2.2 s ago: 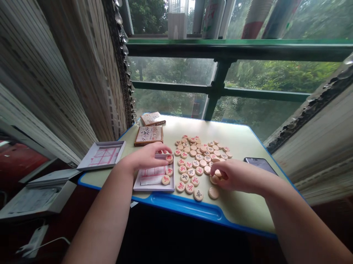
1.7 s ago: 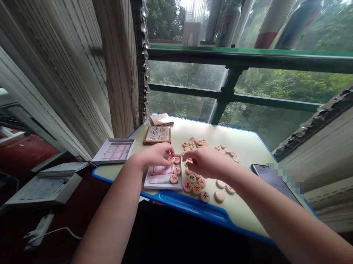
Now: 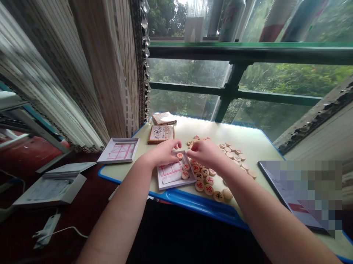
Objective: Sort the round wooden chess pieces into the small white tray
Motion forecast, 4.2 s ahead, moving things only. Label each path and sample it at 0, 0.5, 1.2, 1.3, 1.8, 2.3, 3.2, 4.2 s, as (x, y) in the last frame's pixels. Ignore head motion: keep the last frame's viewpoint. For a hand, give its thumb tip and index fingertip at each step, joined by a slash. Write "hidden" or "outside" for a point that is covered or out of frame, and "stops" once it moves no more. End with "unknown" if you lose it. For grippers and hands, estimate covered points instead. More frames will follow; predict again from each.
left hand: (181, 159)/(181, 150) (177, 159)/(177, 159) (180, 152)/(176, 154) (182, 152)/(177, 152) (181, 154)/(180, 153) (181, 154)/(181, 154) (173, 150)/(177, 151) (177, 148)/(181, 146)
right hand: (187, 152)/(192, 157) (186, 153)/(186, 158) (183, 150)/(185, 151) (184, 149)/(186, 151) (185, 150)/(187, 153) (184, 151)/(186, 153) (182, 150)/(183, 150) (233, 163)/(230, 167)

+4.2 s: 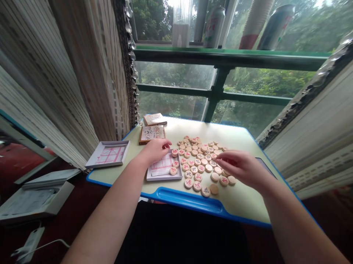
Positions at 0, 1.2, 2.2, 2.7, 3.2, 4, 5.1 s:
round wooden chess piece with red character: hidden hidden hidden hidden (202, 167) (203, 162) (193, 165)
left hand: (167, 148)/(172, 146) (168, 148)/(172, 149) (168, 149)/(172, 149) (167, 150)/(170, 151) (167, 149)/(171, 151) (173, 168)/(173, 167) (178, 172)/(179, 167)
right hand: (217, 159)/(215, 163) (215, 176)/(212, 176) (217, 169)/(218, 171) (205, 177)/(212, 184) (200, 168)/(202, 170) (202, 165)/(202, 166) (195, 168)/(192, 167)

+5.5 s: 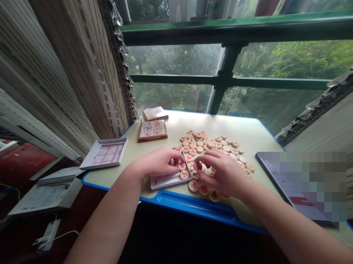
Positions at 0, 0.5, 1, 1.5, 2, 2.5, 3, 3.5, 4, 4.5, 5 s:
round wooden chess piece with red character: (197, 166) (192, 169) (188, 157) (181, 160) (177, 158) (179, 158) (181, 161) (178, 164) hidden hidden hidden
left hand: (178, 170)/(185, 166) (189, 174)/(194, 167) (190, 160)/(189, 159) (186, 163)/(184, 162) (182, 160)/(179, 157) (181, 162)/(185, 159) (185, 164)/(187, 159) (180, 170)/(185, 162) (182, 163)/(185, 165) (176, 165)/(183, 162) (169, 138)/(167, 142)
right hand: (200, 170)/(197, 168) (195, 173)/(191, 170) (211, 156)/(200, 149) (219, 178)/(215, 181) (217, 177)/(217, 178) (214, 172)/(214, 172) (213, 173)/(212, 173) (213, 173)/(212, 173) (190, 176)/(185, 175) (206, 157)/(200, 156) (214, 150)/(212, 152)

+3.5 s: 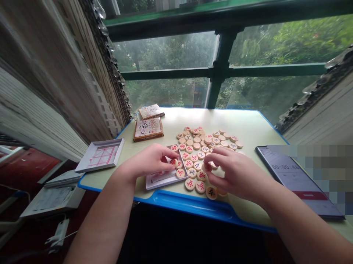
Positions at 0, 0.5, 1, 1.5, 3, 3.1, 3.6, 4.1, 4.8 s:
small white tray: (166, 169) (166, 169) (166, 169) (166, 169) (161, 162) (161, 162) (162, 159) (162, 158) (163, 161)
left hand: (175, 168)/(181, 160) (177, 162)/(181, 163) (171, 163)/(179, 160) (163, 137)/(162, 141) (172, 147)/(183, 140) (171, 146)/(182, 140) (170, 143)/(181, 137) stops
right hand: (209, 170)/(208, 170) (186, 174)/(181, 173) (200, 154)/(196, 153) (210, 146)/(209, 148) (209, 170)/(211, 169) (210, 170)/(211, 170) (214, 158)/(209, 162) (215, 167)/(212, 162) (211, 167)/(213, 165)

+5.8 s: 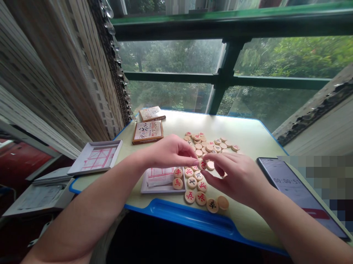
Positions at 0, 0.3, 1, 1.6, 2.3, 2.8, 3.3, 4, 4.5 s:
wooden chess piece with red chariot character: (178, 173) (178, 173) (178, 173) hidden hidden hidden hidden (169, 183) (169, 183)
wooden chess piece with red cannon character: (203, 165) (212, 173) (210, 176) (208, 177) (208, 178) (208, 176) (203, 169) (180, 168) (178, 173)
left hand: (199, 165)/(198, 164) (187, 149)/(184, 152) (181, 173)/(177, 170) (183, 175)/(176, 174) (184, 176)/(176, 175) (181, 173)/(174, 172) (171, 174)/(169, 171) (157, 179)/(160, 168) (160, 186)/(162, 173)
right hand: (204, 167)/(204, 163) (214, 175)/(214, 175) (213, 178)/(215, 179) (211, 180)/(212, 179) (211, 180)/(212, 179) (210, 178)/(212, 176) (205, 174)/(204, 168) (181, 173)/(181, 167) (181, 174)/(183, 174)

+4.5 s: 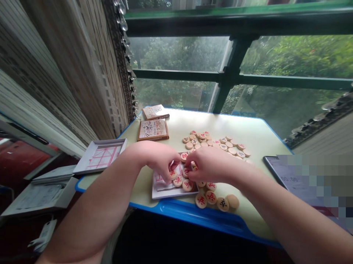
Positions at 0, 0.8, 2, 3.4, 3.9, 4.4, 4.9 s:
round wooden chess piece with blank face: hidden hidden hidden (220, 165) (220, 165) (223, 173) (218, 178)
left hand: (170, 185)/(171, 172) (176, 188)/(174, 178) (191, 188)/(175, 178) (201, 158)/(190, 160) stops
right hand: (191, 173)/(191, 173) (190, 183)/(185, 181) unknown

